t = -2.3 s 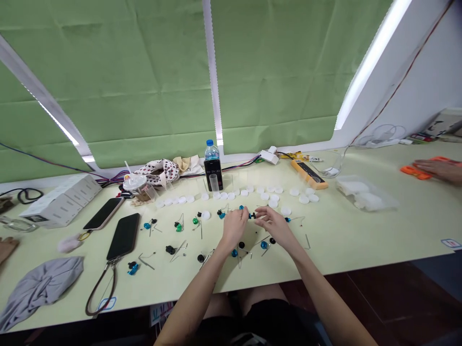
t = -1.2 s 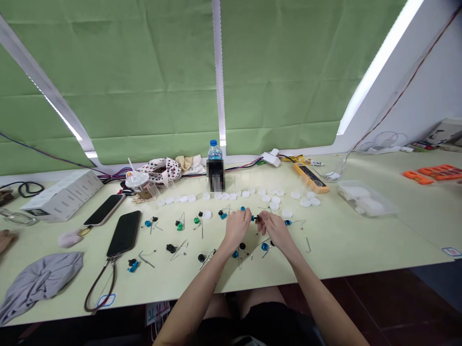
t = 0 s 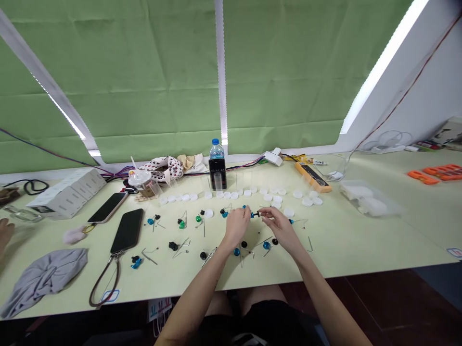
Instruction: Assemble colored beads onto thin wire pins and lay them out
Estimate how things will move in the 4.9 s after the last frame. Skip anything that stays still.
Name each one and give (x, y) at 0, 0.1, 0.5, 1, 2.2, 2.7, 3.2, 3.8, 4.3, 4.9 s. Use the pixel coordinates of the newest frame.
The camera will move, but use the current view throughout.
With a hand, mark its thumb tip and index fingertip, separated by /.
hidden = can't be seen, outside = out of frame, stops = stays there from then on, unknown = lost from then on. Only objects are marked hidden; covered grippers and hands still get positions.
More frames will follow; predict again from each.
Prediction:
blue bead on a wire pin: (252, 215) (253, 216) (253, 216) (254, 218) (271, 212) (269, 212) hidden hidden (272, 214) (272, 214)
black bead cap: (258, 213) (259, 215) (259, 216) (257, 218) hidden (278, 219) stops
blue bead on a wire pin: (291, 221) (291, 221) (291, 221) (291, 221) (291, 221) (291, 221) (296, 216) (279, 219) (273, 238) (275, 235)
black bead cap: hidden hidden hidden hidden hidden (285, 222) (290, 214) (284, 224) (279, 242) (276, 242)
left hand: (249, 207)/(247, 224) (250, 207)/(247, 224) (250, 207)/(247, 224) (251, 208)/(248, 225) (269, 216)/(268, 213) (266, 211)/(268, 206) (281, 223)/(282, 211) (284, 223)/(285, 218) (274, 241)/(278, 237) (269, 226)/(264, 232)
right hand: (263, 215)/(260, 216) (262, 214)/(259, 220) (266, 212)/(264, 216) (261, 213)/(258, 222) (278, 216)/(274, 217) (289, 211)/(285, 212) (297, 219)/(296, 219) (297, 220)/(282, 235) (278, 230)/(276, 247) (280, 228)/(272, 240)

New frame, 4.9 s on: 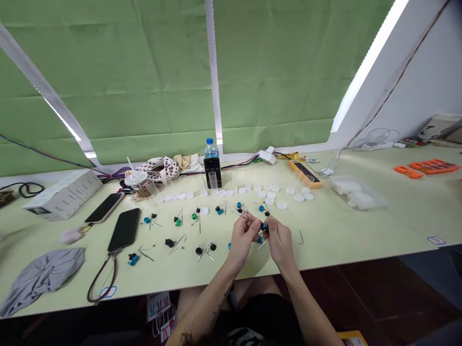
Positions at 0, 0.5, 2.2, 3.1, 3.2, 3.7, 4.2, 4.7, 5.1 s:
blue bead on a wire pin: (263, 227) (266, 216) (285, 207) (280, 205) (283, 207) (281, 208) (280, 212) (283, 214) (272, 207)
black bead cap: (266, 234) (270, 218) (291, 210) (286, 206) (289, 209) (285, 210) (285, 214) (288, 221) (291, 225)
left hand: (258, 219)/(254, 225) (262, 210)/(258, 217) (284, 201)/(278, 208) (280, 199)/(273, 206) (281, 200)/(275, 207) (280, 202)/(275, 208) (280, 203)/(275, 212) (283, 204)/(275, 212) (274, 202)/(272, 205)
right hand: (269, 221)/(263, 233) (280, 218)/(282, 205) (293, 212)/(311, 199) (291, 208)/(292, 204) (293, 205)/(287, 211) (289, 211)/(284, 213) (287, 218)/(282, 217) (292, 219)/(287, 222) (294, 226)/(292, 227)

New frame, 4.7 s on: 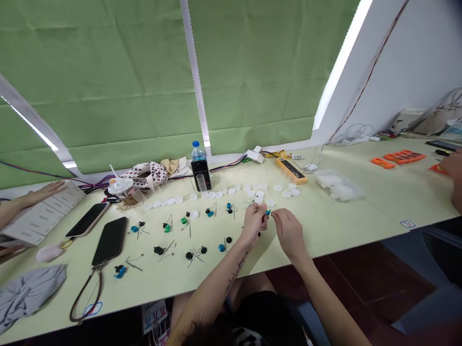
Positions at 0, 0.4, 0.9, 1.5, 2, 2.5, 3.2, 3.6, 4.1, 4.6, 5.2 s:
blue bead on a wire pin: (268, 212) (257, 206) (260, 211) (260, 214) (258, 215) (259, 217) (256, 234) (258, 231) (257, 231) hidden hidden
black bead cap: (275, 218) (278, 223) (281, 228) stops
thin L-shaped metal pin: hidden hidden (292, 234) (271, 213) (267, 219) (263, 220) (263, 227) (268, 224) stops
left hand: (267, 202)/(261, 211) (258, 201)/(257, 205) (264, 211)/(267, 208) (261, 213)/(267, 211) (265, 222)/(261, 216) (262, 221)/(262, 217) (262, 225)/(264, 230) stops
right hand: (276, 216)/(273, 220) (280, 223)/(279, 224) (297, 234)/(296, 238) (280, 219)/(274, 218) (273, 224)/(268, 223) (271, 226)/(267, 226) (275, 236)/(265, 230) (277, 222)/(273, 229) (276, 226)/(270, 231) (275, 218)/(275, 236) (277, 224)/(271, 230)

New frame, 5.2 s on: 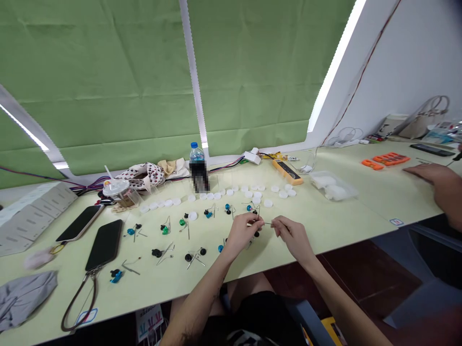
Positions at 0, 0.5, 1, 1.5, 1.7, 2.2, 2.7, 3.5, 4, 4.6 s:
blue bead on a wire pin: hidden (257, 232) (254, 233) (250, 231) (253, 229) (259, 223) (263, 219) hidden hidden (279, 223)
thin L-shaped metal pin: (268, 224) (264, 225) (262, 227) (258, 225) (261, 222) (285, 215) (268, 213) (276, 206) (287, 227) (286, 227)
left hand: (265, 223)/(264, 228) (263, 224)/(263, 230) (261, 226)/(261, 231) (256, 224)/(256, 230) (254, 221)/(254, 226) (263, 215)/(262, 220) (266, 211)/(271, 215) (274, 211)/(274, 221) (278, 219)/(278, 219) (282, 211)/(279, 214)
right hand: (277, 223)/(270, 230) (275, 229)/(264, 226) (274, 232)/(263, 228) (268, 230)/(260, 227) (267, 221)/(260, 224) (290, 221)/(286, 218) (271, 217)/(269, 219) (278, 207)/(276, 207) (285, 220)/(285, 223) (283, 222)/(285, 225)

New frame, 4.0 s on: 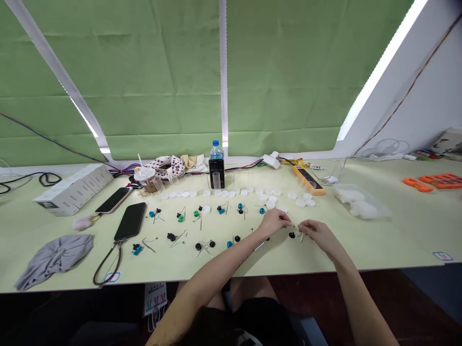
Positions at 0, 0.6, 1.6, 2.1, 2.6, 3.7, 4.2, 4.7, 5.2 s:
black phone with wrist strap: (131, 221) (131, 221) (131, 221) (131, 221) (130, 220) (118, 224) stops
left hand: (292, 224)/(292, 225) (298, 217)/(295, 220) (218, 330)/(217, 327) (135, 239)/(125, 229) (133, 232)/(115, 225) (219, 306)/(223, 296) unknown

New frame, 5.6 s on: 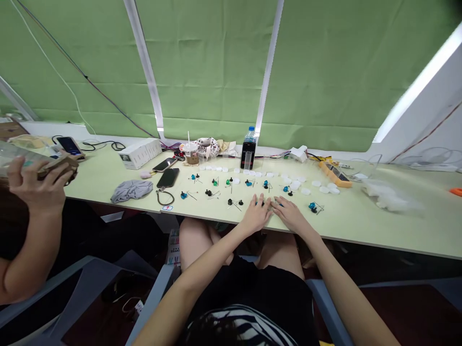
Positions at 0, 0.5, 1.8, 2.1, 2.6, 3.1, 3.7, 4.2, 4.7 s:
left hand: (272, 213)/(271, 200) (271, 210)/(271, 207) (275, 246)/(264, 214) (256, 260)/(249, 227) (239, 234)/(236, 211) (219, 195)/(220, 197) (224, 211)/(233, 196) (264, 225)/(260, 203) (212, 193)/(209, 183)
right hand: (275, 210)/(270, 202) (283, 211)/(280, 204) (275, 228)/(276, 210) (252, 254)/(258, 229) (250, 253)/(256, 230) (251, 252)/(257, 229) (290, 227)/(274, 207) (262, 230)/(266, 207) (227, 244)/(228, 222)

